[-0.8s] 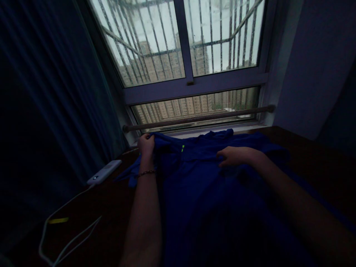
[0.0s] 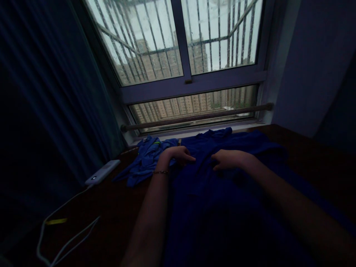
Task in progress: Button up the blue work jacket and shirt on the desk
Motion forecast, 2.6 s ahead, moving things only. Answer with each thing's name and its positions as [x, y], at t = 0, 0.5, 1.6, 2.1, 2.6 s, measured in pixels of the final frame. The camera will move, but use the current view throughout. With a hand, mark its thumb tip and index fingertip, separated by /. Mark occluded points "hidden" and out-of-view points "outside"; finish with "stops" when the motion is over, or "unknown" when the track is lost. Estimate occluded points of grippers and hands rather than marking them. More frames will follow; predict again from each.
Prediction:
dark blue work jacket with logo and reflective stripe: [225, 191] [231, 192] [232, 194] [230, 186] [226, 188]
left hand: [192, 163]/[188, 162] [201, 140]/[203, 133] [190, 154]/[186, 153] [176, 150]/[175, 153] [179, 150]/[177, 152]
right hand: [215, 171]/[212, 165] [196, 160]/[193, 150] [194, 176]/[201, 159] [269, 121]/[271, 116] unknown

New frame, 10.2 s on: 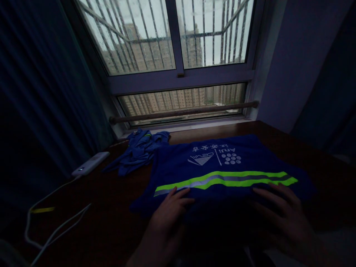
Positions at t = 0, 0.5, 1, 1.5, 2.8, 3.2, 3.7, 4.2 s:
dark blue work jacket with logo and reflective stripe: [217, 177] [218, 173] [217, 167] [243, 170] [289, 150] [290, 149] [289, 148] [279, 150]
left hand: [185, 217]/[194, 212] [190, 164]/[188, 172] [216, 193]/[207, 172] [204, 183]/[212, 164] [201, 153]/[199, 151] [201, 152]/[199, 151] [201, 153]/[199, 151] [184, 148]/[173, 147]
right hand: [260, 224]/[252, 207] [234, 166]/[236, 161] [229, 189]/[214, 174] [220, 205]/[214, 181] [244, 144]/[245, 138] [246, 146]/[247, 139] [237, 144]/[245, 143] [213, 150]/[217, 148]

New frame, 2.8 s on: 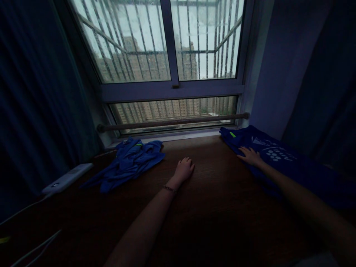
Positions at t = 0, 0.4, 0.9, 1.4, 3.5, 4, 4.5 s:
dark blue work jacket with logo and reflective stripe: [281, 163] [281, 162] [280, 162] [272, 164] stops
light blue short-sleeved work shirt: [132, 162] [132, 162] [132, 162] [132, 162] [139, 196] [169, 191] [188, 207]
left hand: [194, 165]/[192, 163] [195, 164]/[193, 162] [194, 165]/[192, 163] [177, 160]/[165, 158] unknown
right hand: [238, 155]/[239, 148] [240, 157]/[241, 150] [231, 155]/[238, 154] [207, 162]/[211, 159] [165, 180]/[168, 179] unknown

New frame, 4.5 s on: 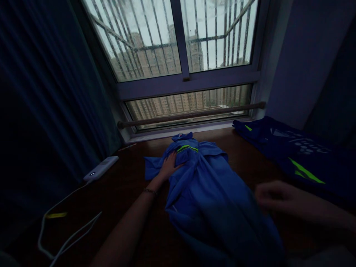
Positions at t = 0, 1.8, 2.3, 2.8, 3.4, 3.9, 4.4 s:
light blue short-sleeved work shirt: [209, 193] [212, 179] [211, 182] [212, 197] [207, 190] [212, 191] [209, 190]
left hand: [182, 164]/[177, 152] [208, 235]/[215, 227] [176, 228]/[173, 237] [191, 182]/[193, 176] [195, 153]/[190, 148] [196, 155]/[193, 154] [193, 153]/[189, 153]
right hand: [254, 189]/[253, 192] [269, 148]/[267, 148] [282, 119]/[276, 119] [241, 205]/[234, 205] [210, 149]/[211, 144] [213, 156]/[206, 151] [205, 150]/[205, 150]

